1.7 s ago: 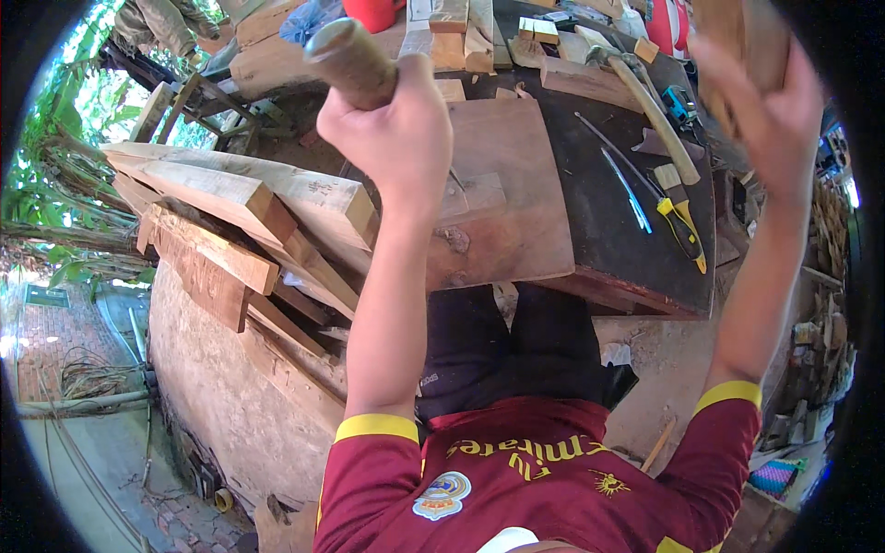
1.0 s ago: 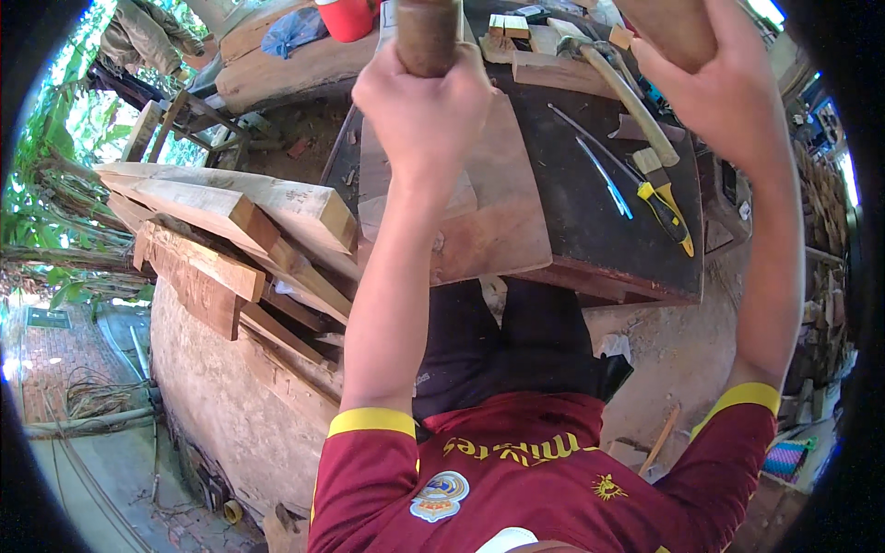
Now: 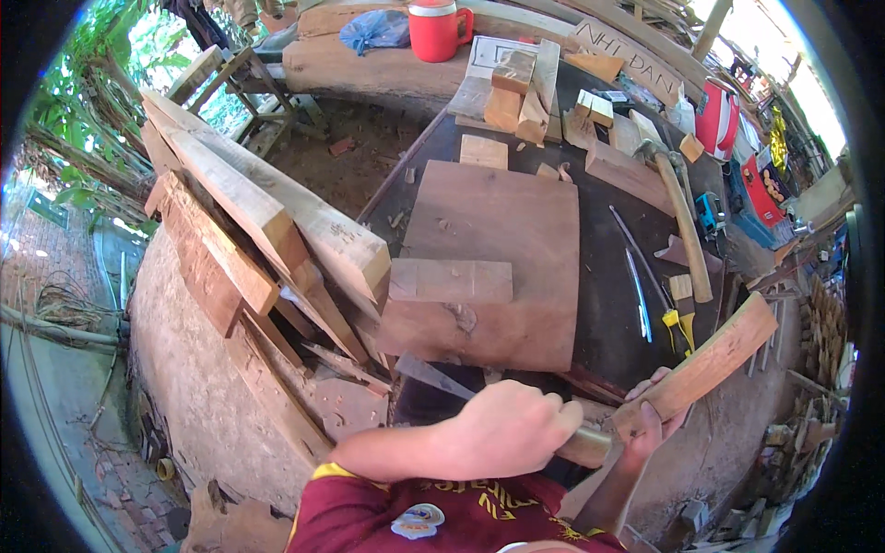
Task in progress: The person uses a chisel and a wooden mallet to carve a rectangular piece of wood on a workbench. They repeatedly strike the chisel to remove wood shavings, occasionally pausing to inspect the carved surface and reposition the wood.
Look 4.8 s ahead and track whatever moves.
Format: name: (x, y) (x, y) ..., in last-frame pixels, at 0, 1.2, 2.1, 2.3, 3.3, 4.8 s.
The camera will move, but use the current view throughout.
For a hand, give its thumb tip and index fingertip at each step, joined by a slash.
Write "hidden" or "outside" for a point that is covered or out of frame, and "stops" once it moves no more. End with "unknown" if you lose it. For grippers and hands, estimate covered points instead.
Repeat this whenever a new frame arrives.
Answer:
wooden-handled chisel: (573, 442) (665, 204) (659, 194) (660, 195) (668, 197) (658, 186)
wooden block mallet: (702, 366) (705, 357) (707, 357) (707, 357) (706, 359) (844, 284)
left hand: (561, 432)/(563, 420) (646, 238)/(632, 211) (645, 223)/(622, 191) (644, 224)/(622, 196) (649, 232)/(625, 190) (648, 221)/(626, 198)
right hand: (646, 408)/(684, 370) (662, 401)/(690, 353) stops

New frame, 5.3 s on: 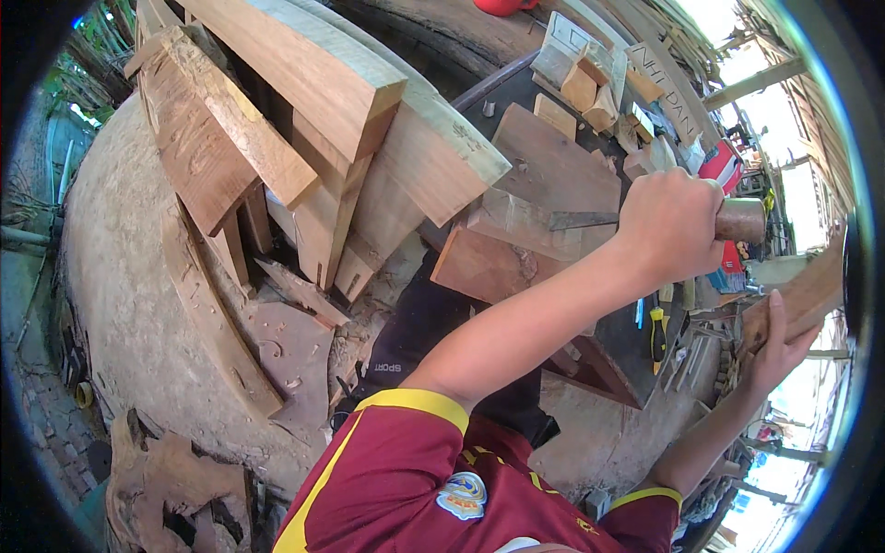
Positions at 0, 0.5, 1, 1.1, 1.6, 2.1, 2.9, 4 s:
wooden-handled chisel: (727, 220) (706, 254) (705, 221) (706, 218) (707, 241) (693, 246) (667, 246) (675, 252)
wooden block mallet: (802, 297) (723, 288) (741, 236) (742, 237) (759, 319) (715, 271) (692, 374) (735, 313)
left hand: (704, 238)/(696, 216) (682, 261)/(679, 242) (689, 227)/(680, 209) (689, 233)/(681, 214) (685, 249)/(680, 227) (673, 251)/(669, 233) (652, 249)/(649, 237) (659, 255)/(657, 242)
right hand: (773, 291)/(808, 285) (683, 336)/(726, 322) (719, 298)/(756, 283) (714, 299)/(751, 277) (720, 314)/(746, 312) (683, 321)/(720, 311) (652, 371)/(686, 360) (692, 320)/(727, 315)

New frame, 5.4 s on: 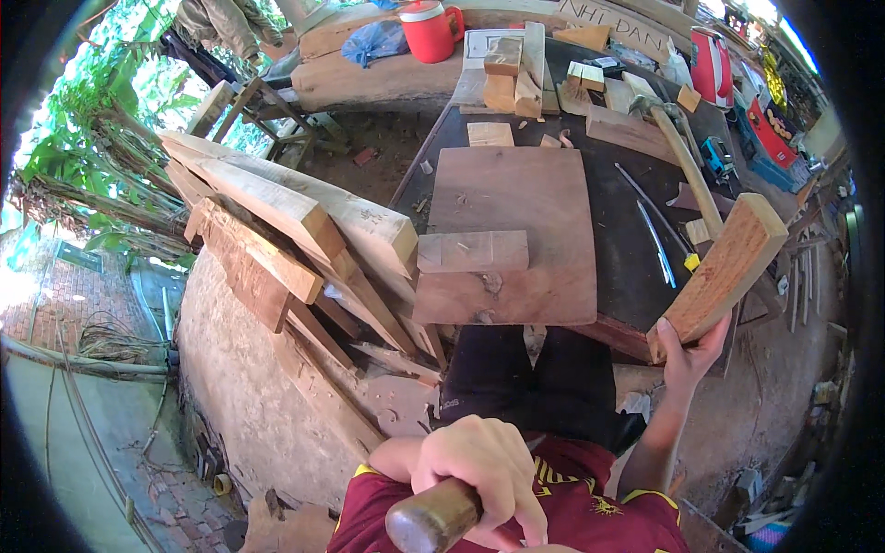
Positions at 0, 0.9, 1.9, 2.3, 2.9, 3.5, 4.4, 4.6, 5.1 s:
wooden-handled chisel: (445, 510) (296, 246) (339, 193) (344, 187) (343, 191) (440, 142) (613, 145) (641, 151) (660, 173)
wooden block mallet: (719, 274) (723, 276) (727, 277) (728, 279) (728, 279) (790, 128) (753, 111) (822, 196) (756, 178)
left hand: outside/(527, 538) (325, 197)/(353, 236) (397, 162)/(379, 184) (398, 155)/(388, 188) (400, 157)/(388, 187) (480, 133)/(473, 162) (608, 167)/(590, 151) (631, 182)/(615, 163) (646, 208)/(632, 185)
right hand: (668, 322)/(712, 292) (668, 321)/(720, 292) (667, 323)/(718, 296) (666, 322)/(717, 297) (667, 323)/(717, 298) (753, 134)/(796, 93) (779, 204)/(805, 151) (787, 211)/(820, 167) (752, 259)/(788, 219)

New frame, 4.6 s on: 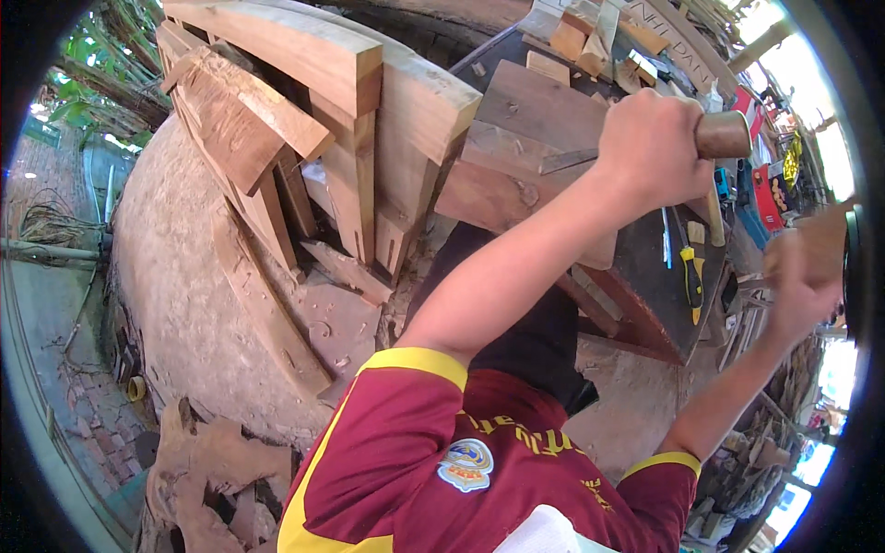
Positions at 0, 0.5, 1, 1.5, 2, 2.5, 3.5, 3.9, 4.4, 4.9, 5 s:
wooden-handled chisel: (711, 137) (715, 161) (706, 197) (691, 187) (692, 185) (700, 187) (699, 191) (692, 201) (686, 202) (685, 197) (677, 197)
wooden block mallet: (816, 249) (766, 210) (748, 285) (698, 302) (685, 308) (691, 313) (767, 342) (774, 252) (768, 301) (761, 308) (711, 237)
left hand: (696, 155)/(685, 135) (694, 182)/(688, 160) (683, 209)/(679, 190) (675, 194)/(674, 177) (676, 191)/(675, 173) (679, 192)/(675, 175) (680, 196)/(679, 180) (672, 203)/(672, 188) (669, 202)/(668, 190) (666, 200)/(664, 187) (660, 200)/(658, 189)
right hand: (787, 244)/(820, 230) (743, 269)/(781, 253) (696, 306)/(738, 300) (643, 318)/(686, 313) (633, 321)/(674, 316) (638, 324)/(683, 320) (753, 321)/(773, 338) (725, 294)/(766, 289) (727, 308)/(761, 311) (711, 291)/(753, 293) (683, 296)/(733, 279)

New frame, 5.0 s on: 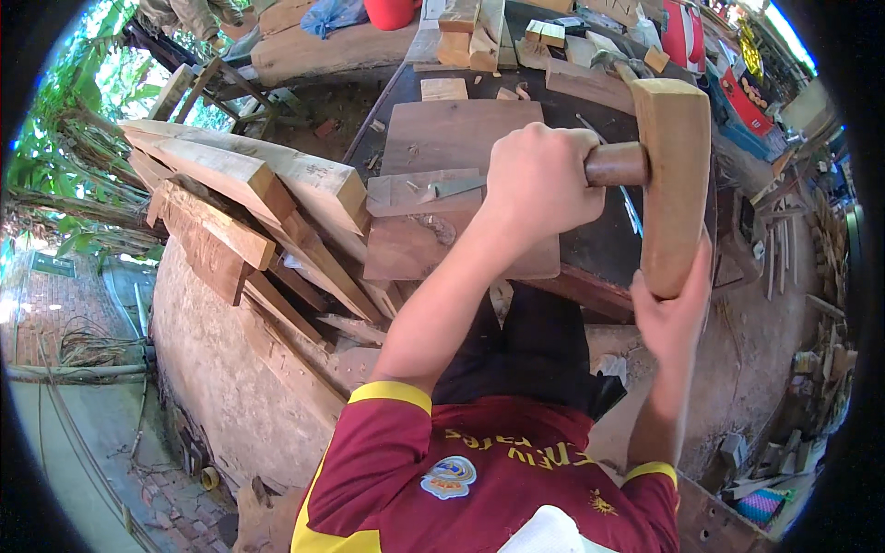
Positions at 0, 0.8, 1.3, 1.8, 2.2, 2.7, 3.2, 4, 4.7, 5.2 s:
wooden-handled chisel: (604, 165) (590, 173) (476, 107) (297, 163) (276, 186) (294, 199) (324, 194) (315, 192) (354, 166) (422, 93)
wooden block mallet: (673, 187) (667, 241) (627, 233) (523, 227) (526, 225) (526, 227) (526, 227) (529, 227) (525, 229) (566, 195)
left hand: (585, 178)/(579, 166) (572, 182)/(567, 172) (513, 113)/(498, 123) (357, 123)/(338, 142) (328, 144)/(318, 165) (354, 150)/(336, 170) (385, 142)/(372, 161) (375, 143)/(359, 167) (420, 125)/(399, 140) (465, 93)/(456, 100)
right hand: (663, 266)/(716, 224) (625, 307)/(673, 266) (612, 305)/(656, 250) (553, 303)/(561, 223) (551, 304)/(558, 224) (551, 303)/(559, 223) (553, 304)/(559, 223) (556, 304)/(561, 222) (554, 310)/(557, 229) (584, 276)/(622, 187)

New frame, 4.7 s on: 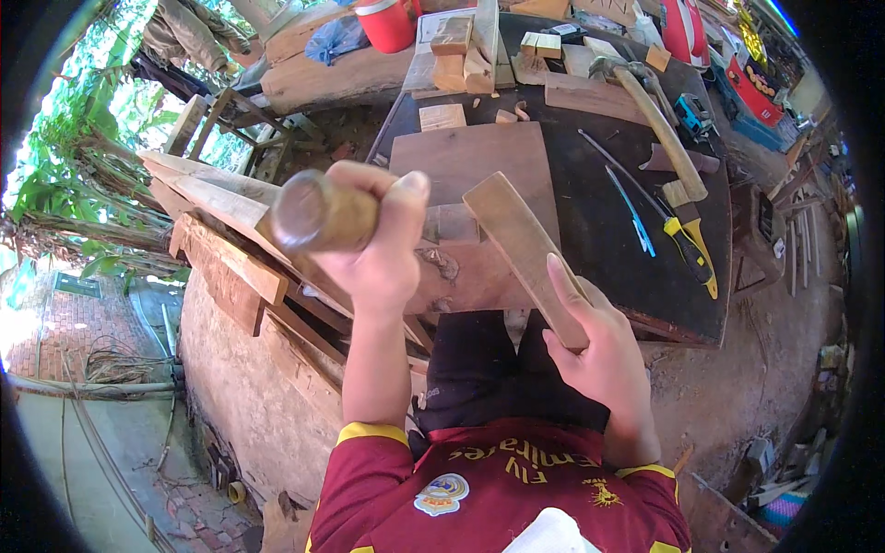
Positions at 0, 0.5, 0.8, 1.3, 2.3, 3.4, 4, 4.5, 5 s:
wooden-handled chisel: (343, 218) (407, 136) (438, 142) (385, 131) (361, 133) (608, 186) (616, 194) (598, 197) (594, 194)
wooden block mallet: (527, 259) (565, 224) (682, 171) (657, 190) (694, 69) (788, 297) (727, 219) (752, 216) (786, 274)
left hand: (405, 172)/(383, 191) (450, 131)/(440, 140) (478, 141)/(463, 157) (434, 130)/(422, 142) (417, 121)/(404, 129) (592, 200)/(581, 181) (593, 213)/(584, 193) (581, 216)/(572, 194) (578, 212)/(569, 188)
right hand: (560, 337)/(558, 258) (588, 304)/(622, 212) (661, 267)/(722, 198) (659, 271)/(702, 212) (629, 114)/outside (739, 318)/(784, 302) (689, 298)/(749, 263) (697, 294)/(762, 263) (735, 286)/(780, 271)

